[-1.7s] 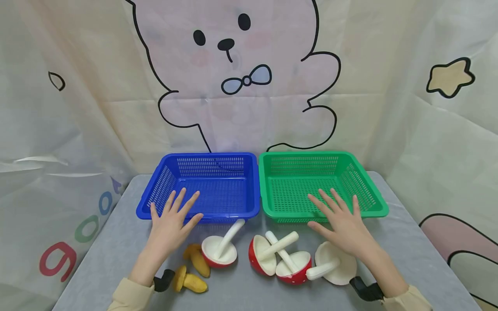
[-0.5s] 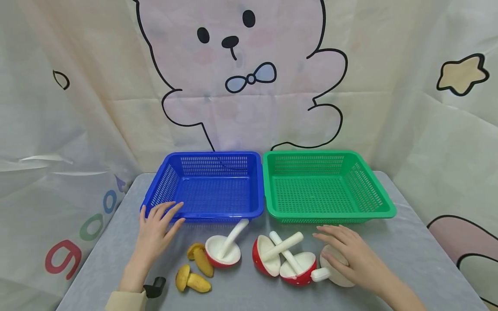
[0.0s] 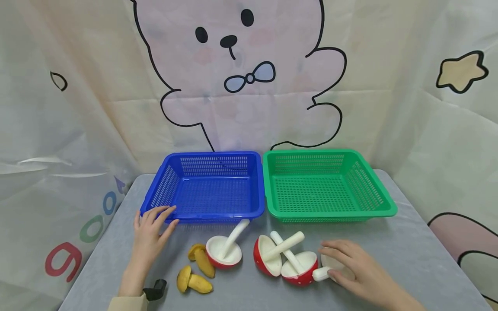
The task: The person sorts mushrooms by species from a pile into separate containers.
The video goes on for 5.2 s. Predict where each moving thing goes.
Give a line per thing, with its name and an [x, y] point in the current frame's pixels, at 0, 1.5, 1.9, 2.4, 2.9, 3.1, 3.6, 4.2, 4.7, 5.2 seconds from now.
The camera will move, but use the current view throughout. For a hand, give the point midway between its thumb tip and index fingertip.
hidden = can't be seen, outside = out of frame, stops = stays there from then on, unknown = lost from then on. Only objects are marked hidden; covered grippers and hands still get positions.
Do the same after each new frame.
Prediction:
red-capped toy mushroom: [333, 269] [334, 263] [335, 262] [336, 250] [331, 237] [326, 230] [310, 211] [285, 193] [260, 182] [241, 180]
right hand: [326, 265] [330, 274] [331, 272] [334, 261] [328, 248] [323, 242] [305, 223] [281, 205] [257, 193] [236, 187]

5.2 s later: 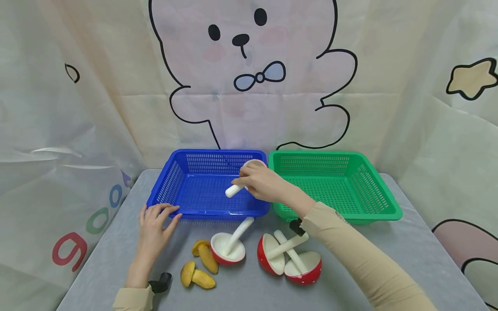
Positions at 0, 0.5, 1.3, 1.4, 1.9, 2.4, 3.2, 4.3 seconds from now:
red-capped toy mushroom: [248, 178] [238, 180] [238, 194] [238, 193] [242, 191] stops
right hand: [243, 185] [235, 186] [234, 190] [233, 191] [235, 196] [235, 202] [234, 232] [232, 246]

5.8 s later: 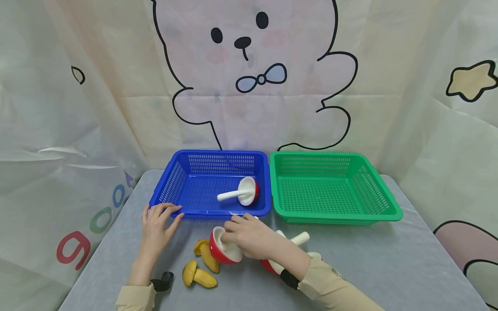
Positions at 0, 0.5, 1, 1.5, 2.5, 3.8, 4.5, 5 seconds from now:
red-capped toy mushroom: [229, 243] [226, 232] [227, 217] [227, 202] [221, 184] [210, 199] stops
right hand: [232, 244] [232, 234] [233, 218] [232, 202] [226, 182] [231, 185] [242, 196] [254, 207]

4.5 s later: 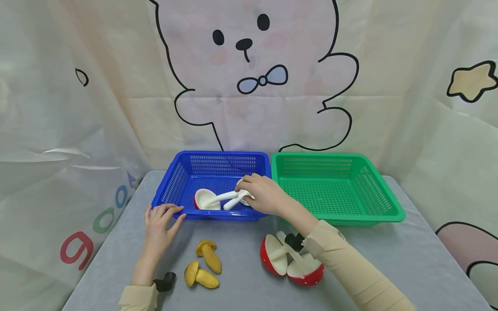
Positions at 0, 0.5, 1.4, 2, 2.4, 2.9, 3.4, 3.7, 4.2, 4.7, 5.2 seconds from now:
red-capped toy mushroom: [277, 254] [277, 254] [277, 254] [276, 253] [274, 253] [268, 247] [259, 227] [251, 213] [233, 187] [219, 179] [219, 180]
right hand: [243, 197] [256, 207] [279, 245] [287, 252] [285, 253] [280, 246] [273, 228] [263, 212] [245, 186] [230, 178] [230, 180]

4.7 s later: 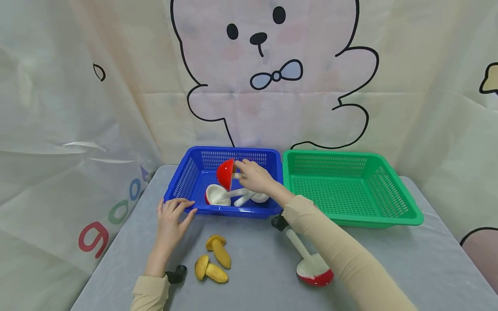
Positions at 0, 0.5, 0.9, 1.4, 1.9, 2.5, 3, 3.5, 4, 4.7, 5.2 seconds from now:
red-capped toy mushroom: [230, 175] [230, 177] [233, 172] [209, 172] stops
red-capped toy mushroom: [312, 266] [312, 266] [312, 266] [312, 266] [312, 266] [312, 266] [312, 266] [314, 268] [302, 259] [281, 235] [266, 210]
right hand: [240, 175] [240, 177] [246, 176] [254, 178] [267, 192] [285, 222] [297, 242] [298, 247] [287, 240] [266, 215] [251, 190]

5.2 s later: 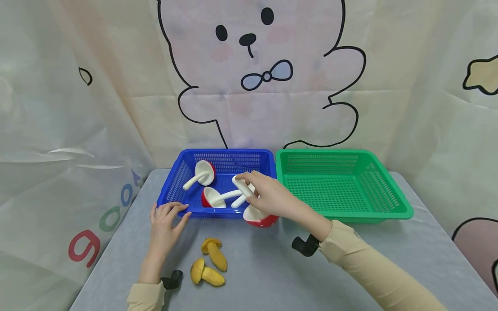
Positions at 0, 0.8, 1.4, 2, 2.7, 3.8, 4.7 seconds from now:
red-capped toy mushroom: [258, 210] [239, 187] [235, 181] [229, 180] stops
left hand: [191, 212] [191, 212] [191, 212] [191, 212] [195, 212] [226, 237] [225, 255]
right hand: [244, 191] [231, 167] [231, 162] [234, 163] [250, 173] [305, 190] [365, 211]

